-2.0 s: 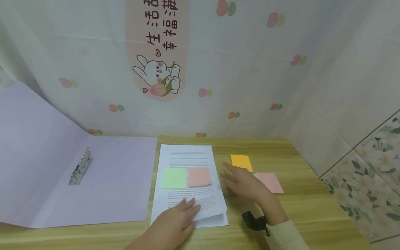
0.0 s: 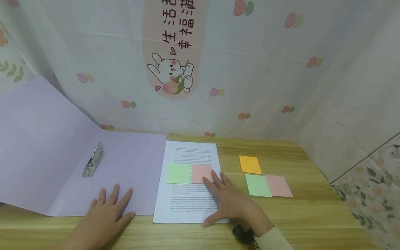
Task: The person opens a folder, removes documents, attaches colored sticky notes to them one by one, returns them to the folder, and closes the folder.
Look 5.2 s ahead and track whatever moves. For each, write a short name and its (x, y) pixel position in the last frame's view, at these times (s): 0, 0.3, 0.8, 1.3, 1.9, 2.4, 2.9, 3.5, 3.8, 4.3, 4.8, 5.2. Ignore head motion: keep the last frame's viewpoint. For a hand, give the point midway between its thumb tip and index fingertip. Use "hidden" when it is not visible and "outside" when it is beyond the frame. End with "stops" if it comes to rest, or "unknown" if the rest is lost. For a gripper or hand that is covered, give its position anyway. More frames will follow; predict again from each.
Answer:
purple folder with metal clip: (83, 163) (85, 165) (100, 169) (102, 170) (102, 170) (102, 170) (102, 170) (102, 170) (102, 170) (101, 170) (110, 171) (132, 177)
stack of printed documents with sticky notes: (193, 180) (195, 181) (212, 184) (215, 185) (215, 184) (215, 183) (210, 180) (188, 178) (182, 180) (187, 181) stops
left hand: (135, 203) (140, 205) (158, 213) (194, 229) (199, 230) (198, 217) (196, 204) (170, 200) (157, 205) (134, 199) (138, 206) (145, 206)
right hand: (205, 200) (208, 202) (223, 192) (227, 187) (226, 187) unknown

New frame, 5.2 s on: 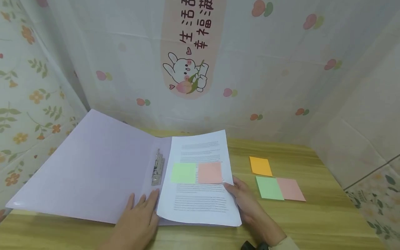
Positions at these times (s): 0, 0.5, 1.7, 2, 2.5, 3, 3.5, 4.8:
left hand: (157, 202) (164, 209) (160, 206) (157, 206) (135, 198) (146, 169) (160, 152) (153, 173)
right hand: (226, 179) (224, 177) (219, 174) stops

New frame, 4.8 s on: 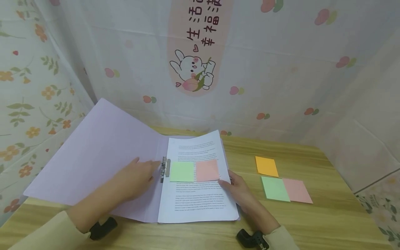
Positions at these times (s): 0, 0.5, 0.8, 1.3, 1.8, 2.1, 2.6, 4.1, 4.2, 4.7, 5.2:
left hand: (158, 170) (159, 172) (159, 173) (158, 174) (156, 180) (157, 184) (159, 192) (163, 190) (158, 187) (69, 146) (60, 154)
right hand: (221, 174) (222, 172) (222, 178) (219, 187) (218, 187) unknown

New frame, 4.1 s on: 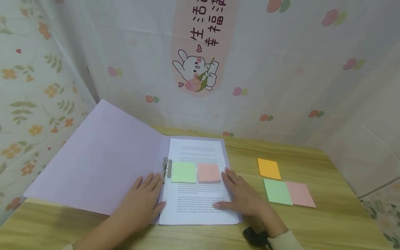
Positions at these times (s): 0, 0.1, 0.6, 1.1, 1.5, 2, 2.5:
purple folder with metal clip: (152, 172) (152, 172) (152, 172) (152, 171) (155, 171) (177, 174) (192, 172)
left hand: (164, 191) (159, 187) (71, 146) (62, 153) (97, 146) (173, 152) (225, 181)

